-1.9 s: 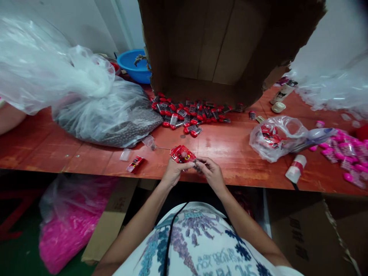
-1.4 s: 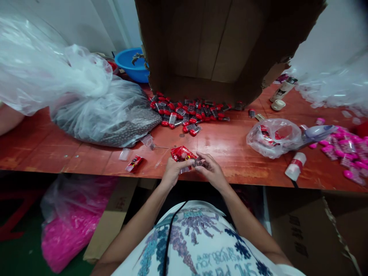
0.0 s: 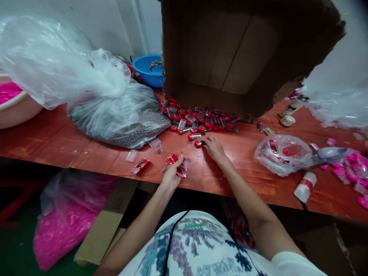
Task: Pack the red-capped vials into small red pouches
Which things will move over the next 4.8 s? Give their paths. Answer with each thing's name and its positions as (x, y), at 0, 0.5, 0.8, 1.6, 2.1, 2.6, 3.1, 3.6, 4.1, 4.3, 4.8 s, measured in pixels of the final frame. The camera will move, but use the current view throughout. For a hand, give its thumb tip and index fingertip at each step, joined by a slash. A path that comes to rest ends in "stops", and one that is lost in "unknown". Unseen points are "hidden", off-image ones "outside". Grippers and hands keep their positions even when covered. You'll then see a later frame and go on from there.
stack of small red pouches: (177, 163) (178, 163) (179, 163) (182, 161) (187, 162) (192, 163) (196, 165) (195, 166) (204, 169) (201, 168) (180, 163)
small red pouch: hidden hidden hidden (190, 161) (194, 163) (199, 164) (204, 167) (231, 164) (213, 165) (226, 161) (232, 162)
red-capped vial: (200, 143) (196, 165) (199, 164) (201, 172) (206, 171) (210, 169) hidden hidden hidden hidden hidden
right hand: (205, 145)/(202, 140) (202, 168)/(198, 163) (203, 168)/(200, 163) (203, 172)/(200, 166) (206, 172)/(206, 163) (210, 173)/(209, 165) (212, 173)/(210, 165) (237, 166)/(237, 161) (221, 168)/(219, 162) (232, 164)/(230, 159) (206, 140)/(201, 135)

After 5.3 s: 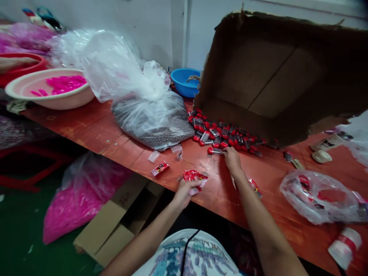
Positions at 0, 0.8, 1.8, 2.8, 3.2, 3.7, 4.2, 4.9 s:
stack of small red pouches: (194, 179) (192, 179) (192, 179) (194, 171) (206, 174) (213, 181) (216, 182) (214, 183)
red-capped vial: hidden hidden hidden (221, 177) (227, 188) (234, 188) (235, 189) (240, 191)
left hand: (203, 182)/(199, 178) (201, 182)/(199, 176) (201, 183)/(198, 179) (206, 169)/(203, 167) (217, 176)/(211, 172) (225, 185)/(220, 179) (229, 187)/(223, 184) (228, 187)/(222, 181)
right hand: (223, 152)/(220, 150) (181, 156)/(177, 154) (182, 149)/(179, 148) (221, 175)/(218, 171) (230, 189)/(225, 182) (237, 191)/(234, 180) (238, 192)/(235, 181) (236, 190)/(239, 180)

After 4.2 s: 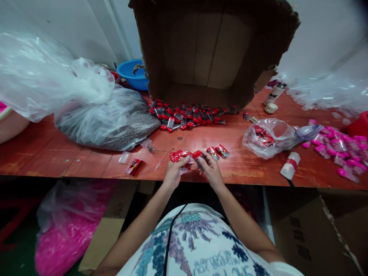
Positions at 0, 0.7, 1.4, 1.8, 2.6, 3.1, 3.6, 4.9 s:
small red pouch: hidden (191, 162) (189, 159) (188, 155) (190, 155) (193, 157) (196, 157) (218, 151)
red-capped vial: (198, 157) (204, 157) (199, 161) (200, 162) (201, 163) (203, 164) (203, 163) hidden
left hand: (190, 157)/(188, 157) (191, 157)/(187, 155) (188, 155)/(184, 154) (192, 157)/(186, 155) (196, 160)/(189, 151) stops
right hand: (200, 158)/(199, 151) (199, 158)/(203, 149) (199, 166)/(200, 153) (198, 167)/(201, 160) (197, 169)/(199, 160) (199, 169)/(202, 161) (201, 168)/(202, 155) (240, 111)/(242, 108)

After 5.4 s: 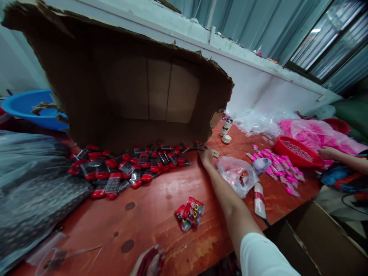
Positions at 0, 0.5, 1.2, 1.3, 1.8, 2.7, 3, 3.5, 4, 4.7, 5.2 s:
stack of small red pouches: hidden (150, 267) (150, 270) (150, 273) (150, 273) outside outside outside outside outside outside
red-capped vial: hidden hidden hidden hidden hidden hidden hidden hidden (141, 218) (147, 213) outside
red-capped vial: hidden hidden hidden hidden hidden hidden hidden hidden (140, 222) (133, 232) (133, 232)
red-capped vial: hidden hidden hidden hidden hidden hidden hidden hidden (161, 213) (168, 204) (168, 204)
right hand: (199, 151)/(199, 150) (192, 151)/(190, 149) (190, 153)/(190, 151) (191, 153)/(191, 151) (82, 243)/(86, 237) (43, 275)/outside (57, 254)/(41, 264) (119, 217)/(117, 197) (142, 248)/(133, 246) (153, 219)/(150, 212) outside

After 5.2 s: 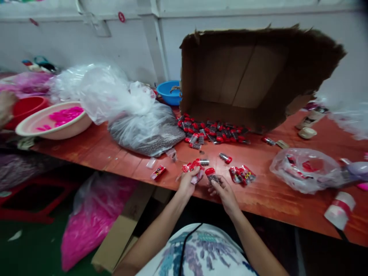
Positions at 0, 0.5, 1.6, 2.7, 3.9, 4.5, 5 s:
stack of small red pouches: (192, 169) (192, 170) (199, 164) (205, 170) (186, 169) (187, 165) (187, 162)
small red pouch: hidden hidden (204, 168) (209, 173) (258, 170) stops
red-capped vial: (202, 163) (202, 163) (202, 163) (202, 163) (199, 161) (206, 165) (208, 172)
left hand: (199, 168)/(197, 168) (199, 166)/(196, 166) (213, 170)/(208, 166) (216, 174)/(214, 171) (193, 166)/(191, 166) (193, 159)/(190, 160) (198, 160)/(194, 160)
right hand: (212, 181)/(211, 178) (209, 186)/(209, 178) (214, 181)/(210, 174) (218, 178)/(214, 171) (203, 164)/(198, 160) (208, 168)/(206, 164) (208, 172)/(205, 167)

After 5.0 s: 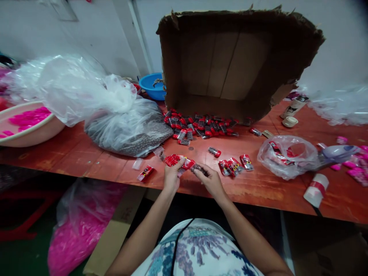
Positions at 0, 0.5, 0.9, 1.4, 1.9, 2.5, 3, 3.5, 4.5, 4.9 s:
stack of small red pouches: (174, 161) (177, 161) (179, 162) (189, 161) (194, 162) (197, 163) (196, 163) (198, 163) (202, 173) (199, 170)
small red pouch: (186, 163) (188, 165) (190, 162) (200, 164) (206, 164) (208, 165) (209, 164) (210, 164) (234, 162) (247, 159)
red-capped vial: (197, 169) (200, 169) (202, 168) (209, 172) (217, 173) (220, 174) (221, 177) (219, 175) hidden hidden
left hand: (185, 159)/(181, 158) (191, 164)/(184, 156) (194, 164)/(188, 158) (204, 167)/(196, 156) (207, 168)/(201, 158) (209, 167)/(205, 164) (209, 168)/(204, 165) (213, 173)/(208, 168) (211, 173)/(208, 166) (207, 168)/(204, 166)
right hand: (196, 170)/(194, 165) (199, 172)/(195, 164) (201, 171)/(198, 164) (207, 173)/(204, 167) (213, 175)/(211, 169) (216, 178)/(213, 166) (215, 180)/(212, 169) (215, 178)/(216, 175) (235, 169)/(235, 163) (213, 172)/(212, 165)

